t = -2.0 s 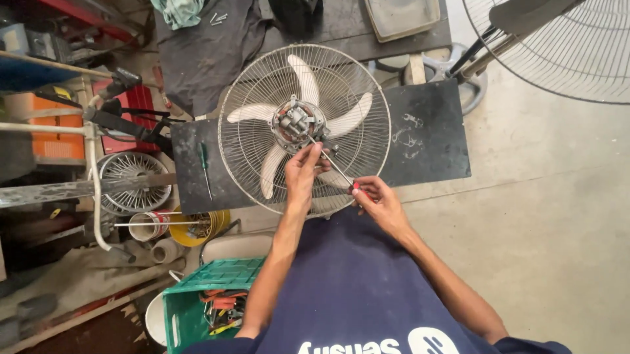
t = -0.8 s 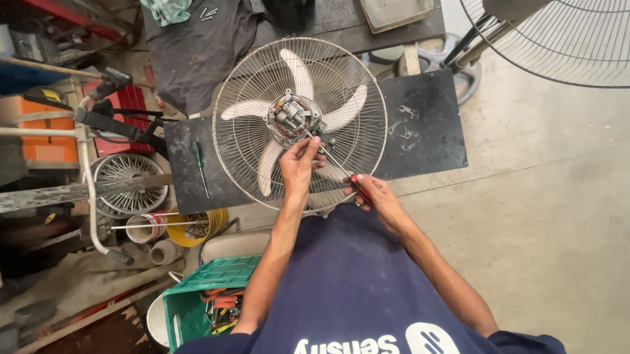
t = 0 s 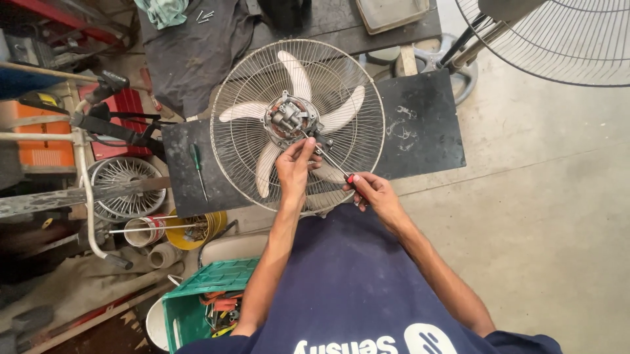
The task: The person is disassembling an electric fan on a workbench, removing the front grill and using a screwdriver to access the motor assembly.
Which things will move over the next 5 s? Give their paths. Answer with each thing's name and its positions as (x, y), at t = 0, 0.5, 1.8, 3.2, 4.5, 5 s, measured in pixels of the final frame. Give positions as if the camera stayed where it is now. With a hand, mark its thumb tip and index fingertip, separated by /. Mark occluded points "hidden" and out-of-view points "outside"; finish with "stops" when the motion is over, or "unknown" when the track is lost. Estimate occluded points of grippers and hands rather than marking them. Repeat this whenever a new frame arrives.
long red-handled screwdriver: (345, 174) (348, 172) (386, 143) (373, 172) (370, 177) (364, 173)
left hand: (314, 138)/(313, 139) (313, 139)/(313, 138) (308, 126)/(276, 108) (332, 154)/(315, 144) (329, 156)/(314, 145) (328, 158)/(314, 145)
right hand: (354, 177)/(346, 177) (352, 181)/(352, 170) (397, 153)/(392, 147) (388, 176)/(380, 177) (380, 176)/(367, 179) (376, 181)/(368, 175)

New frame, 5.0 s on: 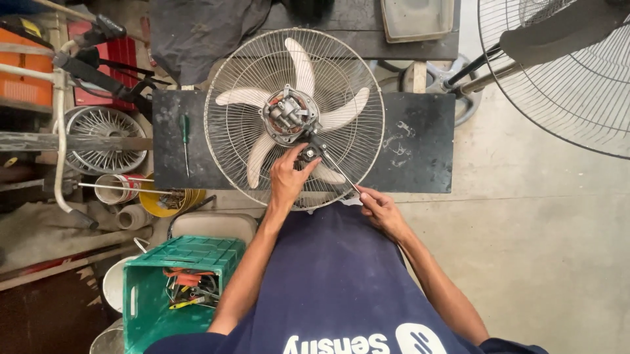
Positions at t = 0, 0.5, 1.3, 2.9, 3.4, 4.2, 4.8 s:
long red-handled screwdriver: (351, 184) (358, 185) (357, 186) (382, 171) (380, 174) (376, 179) (376, 179)
left hand: (319, 162)/(307, 146) (320, 163)/(307, 146) (317, 163)/(303, 148) (215, 293)/(213, 290) (197, 301)/(199, 299) (208, 301)/(209, 302) (317, 252)/(318, 249)
right hand: (361, 195)/(355, 186) (364, 189)/(374, 202) (356, 198)/(368, 210) (383, 182)/(397, 173) unknown

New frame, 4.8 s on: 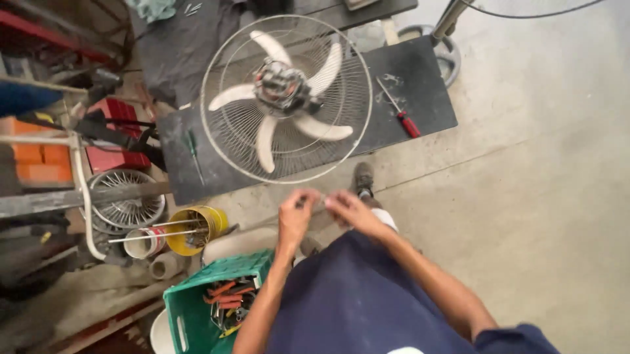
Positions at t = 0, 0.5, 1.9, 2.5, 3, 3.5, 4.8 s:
electric fan head with wire grill and white blades: (285, 96) (273, 114) (223, 95) (223, 95) (221, 91) (220, 89) (233, 85)
stubby orange-handled screwdriver: (317, 203) (318, 138) (289, 125) (281, 119) (279, 124) (277, 130) (350, 102)
left hand: (313, 189)/(311, 190) (258, 135)/(249, 126) (289, 116)/(287, 127) (177, 77)/(178, 80) (224, 47)/(232, 73) (222, 45)/(233, 72) (245, 87)/(227, 76)
right hand: (326, 200)/(323, 196) (318, 145)/(316, 137) (286, 123)/(285, 121) (279, 119)/(280, 130) (277, 123)/(282, 136) (276, 128)/(282, 138) (348, 106)/(355, 103)

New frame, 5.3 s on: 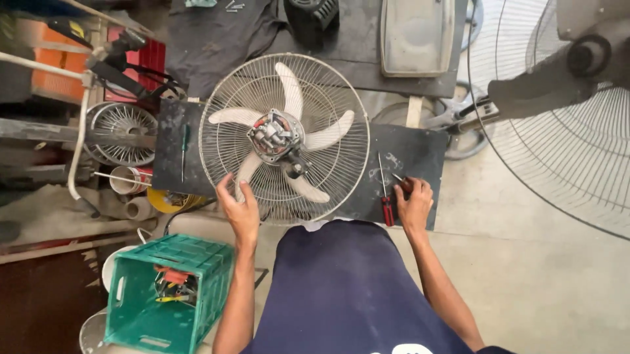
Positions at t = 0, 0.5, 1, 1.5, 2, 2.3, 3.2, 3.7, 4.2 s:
electric fan head with wire grill and white blades: (282, 138) (282, 139) (290, 140) (291, 138) (287, 138) (285, 136) (284, 134) (292, 149) (290, 151)
left hand: (242, 182)/(230, 173) (205, 177)/(197, 174) (187, 157)/(193, 152) (192, 149)/(202, 144) (216, 193)/(219, 191) (219, 194)/(222, 190) (217, 197)/(223, 189) (246, 225)/(243, 220) (231, 62)/(234, 60)
right hand: (396, 187)/(409, 180) (382, 149)/(385, 148) (366, 114)/(368, 118) (370, 110)/(366, 111) (395, 149)/(395, 146) (362, 165)/(365, 160) (359, 177)/(359, 170) (372, 154)/(373, 152) (350, 194)/(356, 192)

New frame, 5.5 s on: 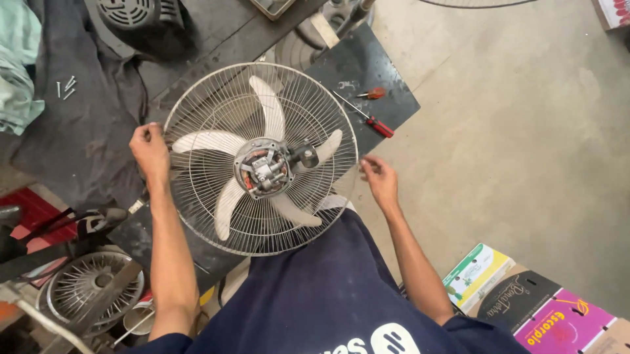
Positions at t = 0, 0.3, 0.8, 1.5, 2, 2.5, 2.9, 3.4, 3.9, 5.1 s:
electric fan head with wire grill and white blades: (262, 160) (260, 163) (262, 162) (261, 165) (256, 165) (256, 165) (256, 165) (257, 165) (253, 170) (276, 158)
left hand: (154, 126)/(157, 125) (152, 124)/(157, 123) (152, 124)/(153, 125) (127, 230)/(157, 209) (160, 208)/(158, 202) (156, 192)/(159, 191) (156, 196)/(158, 194) (145, 196)/(152, 197) (139, 200)/(149, 204) (257, 255)/(273, 253)
right hand: (361, 163)/(362, 157) (357, 145)/(353, 131) (357, 152)/(359, 142) (395, 114)/(389, 85) (382, 124)/(374, 115) (340, 161)/(348, 144) (336, 158)/(345, 143) (344, 152)/(345, 146) (433, 74)/(410, 68) (289, 71)/(286, 63)

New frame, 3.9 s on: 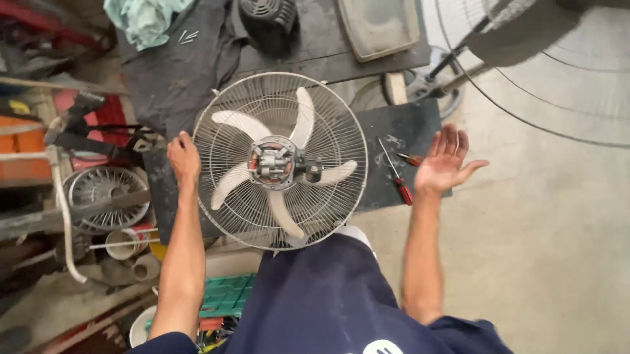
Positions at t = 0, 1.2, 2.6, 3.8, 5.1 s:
electric fan head with wire grill and white blades: (279, 161) (301, 161) (302, 170) (286, 166) (285, 151)
left hand: (182, 133)/(187, 142) (236, 226)/(251, 237) (216, 135)/(222, 151) (192, 157)/(186, 169) (162, 153)/(159, 144)
right hand: (468, 158)/(450, 142) (349, 98)/(352, 92) (390, 154)/(391, 164) (388, 139)/(383, 144) (397, 141)/(398, 126)

